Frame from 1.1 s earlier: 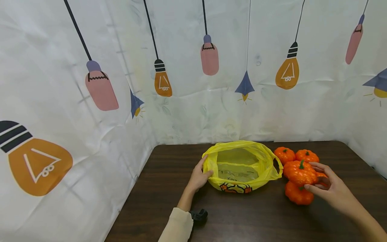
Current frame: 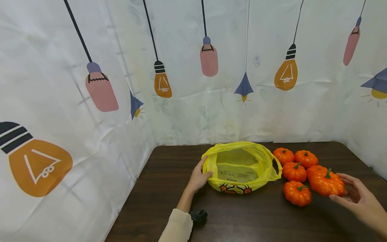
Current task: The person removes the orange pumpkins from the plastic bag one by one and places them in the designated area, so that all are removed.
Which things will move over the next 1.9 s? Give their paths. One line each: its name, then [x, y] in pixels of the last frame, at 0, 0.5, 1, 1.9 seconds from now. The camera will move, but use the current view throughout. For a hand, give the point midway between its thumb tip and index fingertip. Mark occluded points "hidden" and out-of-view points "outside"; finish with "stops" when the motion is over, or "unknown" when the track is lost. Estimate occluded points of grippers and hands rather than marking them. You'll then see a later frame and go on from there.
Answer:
orange pumpkin with green stem: [327, 184] [332, 192] [329, 195] [326, 195]
right hand: [330, 184] [335, 189] [330, 193] [330, 197]

